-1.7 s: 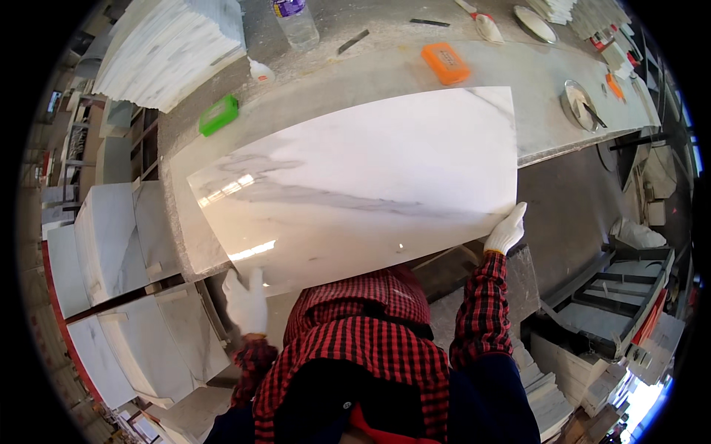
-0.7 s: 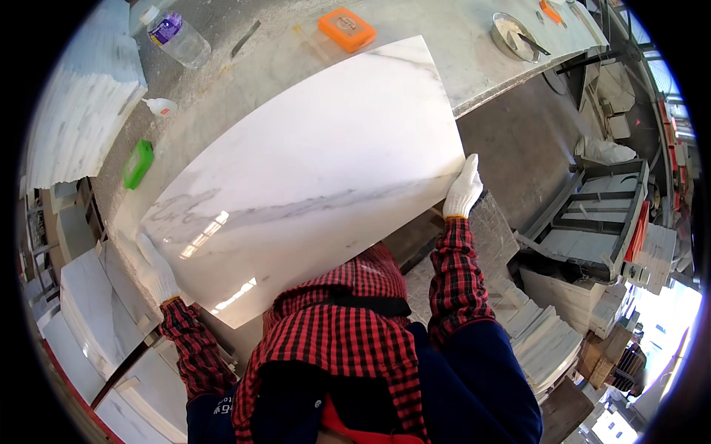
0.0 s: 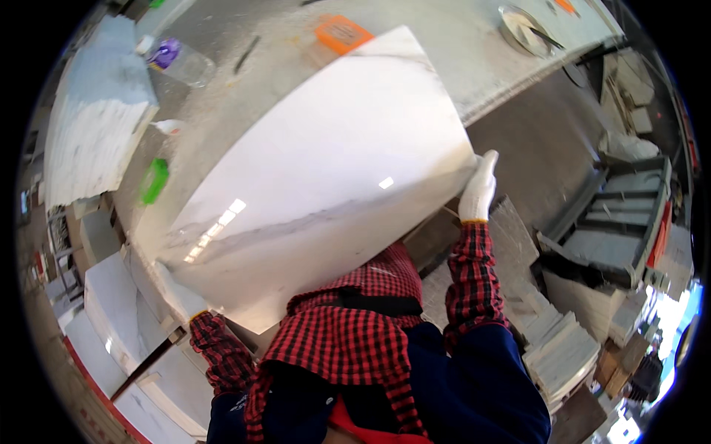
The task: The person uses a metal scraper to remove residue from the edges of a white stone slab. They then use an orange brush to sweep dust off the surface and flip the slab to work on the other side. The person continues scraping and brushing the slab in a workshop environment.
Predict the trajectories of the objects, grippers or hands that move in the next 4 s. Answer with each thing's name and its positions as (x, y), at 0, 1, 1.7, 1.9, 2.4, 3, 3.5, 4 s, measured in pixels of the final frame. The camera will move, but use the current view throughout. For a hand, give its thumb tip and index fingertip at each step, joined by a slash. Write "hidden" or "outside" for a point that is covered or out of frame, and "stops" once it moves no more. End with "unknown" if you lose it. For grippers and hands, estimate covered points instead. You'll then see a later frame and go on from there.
white veined marble slab: (324, 189) (278, 279) (217, 336) (205, 347) (206, 366) (225, 341) (240, 296) (247, 286)
left hand: (159, 263)/(165, 258) (167, 354)/(176, 334) (224, 399)/(226, 385) (246, 407)/(247, 393) (282, 417)/(286, 404) (276, 398)/(282, 387) (258, 373)/(263, 365) (255, 367)/(261, 361)
right hand: (495, 154)/(464, 153) (476, 177)/(456, 171) (253, 155)/(256, 144) (155, 190)/(180, 188) (112, 247)/(102, 235) (122, 202)/(146, 196) (212, 116)/(229, 106) (252, 113)/(254, 100)

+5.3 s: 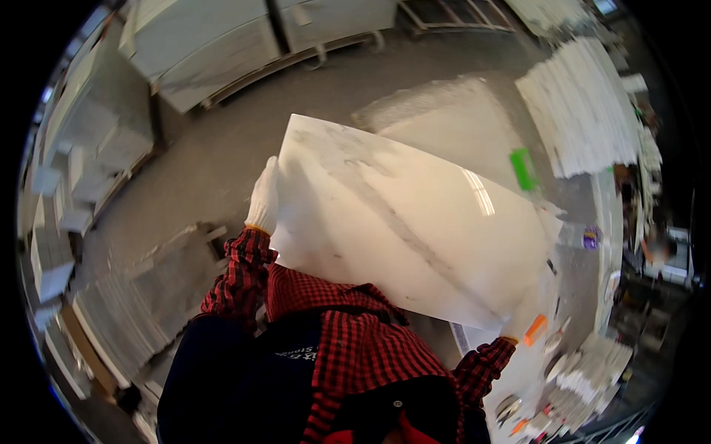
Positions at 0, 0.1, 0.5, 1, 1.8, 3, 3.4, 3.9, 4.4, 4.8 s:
white veined marble slab: (400, 222) (410, 226) (420, 233) (421, 238) (464, 328) (470, 311) (467, 312) (473, 332) (461, 321) (459, 322)
left hand: (273, 160)/(286, 167) (287, 151)/(296, 158) (321, 147)/(324, 150) (342, 144)/(336, 149) (482, 263)/(461, 245) (520, 251)/(536, 225) (517, 248)/(535, 226) (499, 217)/(511, 193) (496, 209)/(506, 182) (493, 206)/(504, 180)
right hand: (533, 293)/(530, 287) (527, 308)/(524, 302) (512, 330)/(509, 324) (523, 331)/(517, 326) (484, 420)/(474, 415) (508, 396)/(504, 393) (504, 396)/(502, 391) (490, 424)/(488, 424) (502, 404)/(496, 408) (504, 416)/(500, 417)

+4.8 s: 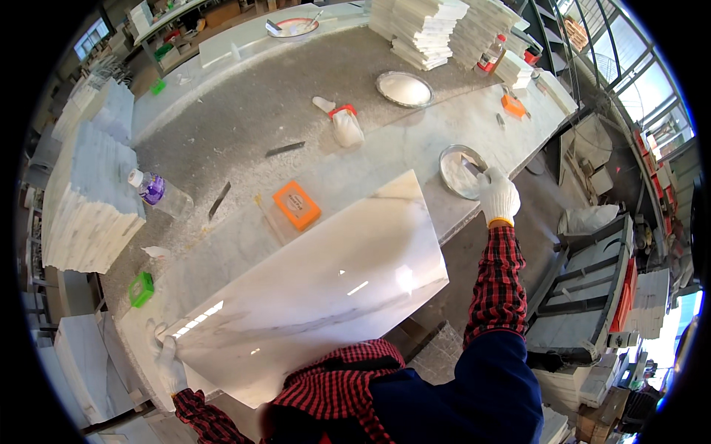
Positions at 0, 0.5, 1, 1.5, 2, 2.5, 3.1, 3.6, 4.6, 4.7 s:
white veined marble slab: (322, 291) (322, 291) (321, 291) (322, 291) (323, 292) (321, 292) (270, 322) (239, 342) (225, 354) (225, 354)
flat metal scraper blade: (472, 169) (467, 182) (464, 183) (466, 192) (476, 171) (471, 173) (381, 151) (181, 294) (176, 312) (176, 312)
left hand: (168, 339)/(152, 320) (167, 340)/(151, 321) (167, 340)/(151, 321) (165, 340)/(149, 322) (166, 339)/(150, 321) (167, 337)/(152, 321) (173, 331)/(162, 313) stops
right hand: (480, 175)/(484, 177) (477, 183)/(476, 178) (476, 188)/(476, 178) (471, 199)/(468, 189) (487, 179)/(485, 174) (483, 178)/(478, 175) (399, 152)/(389, 152) (187, 283)/(190, 283) (181, 303)/(181, 299) (181, 303)/(181, 299)

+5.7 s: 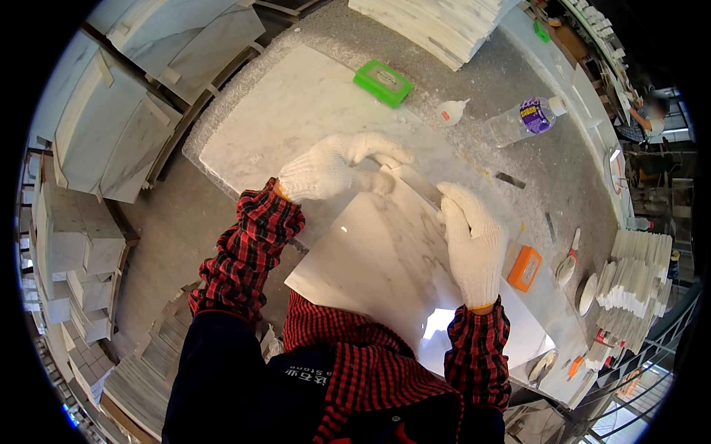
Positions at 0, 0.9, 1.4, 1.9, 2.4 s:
white veined marble slab: (405, 272) (411, 273) (420, 284) (428, 286) (427, 289)
flat metal scraper blade: (420, 184) (458, 214) (539, 292) hidden hidden
right hand: (451, 205)/(446, 193) (482, 239)/(478, 226) (539, 311)/(535, 300) (537, 385)/(540, 382) (537, 373)/(539, 370)

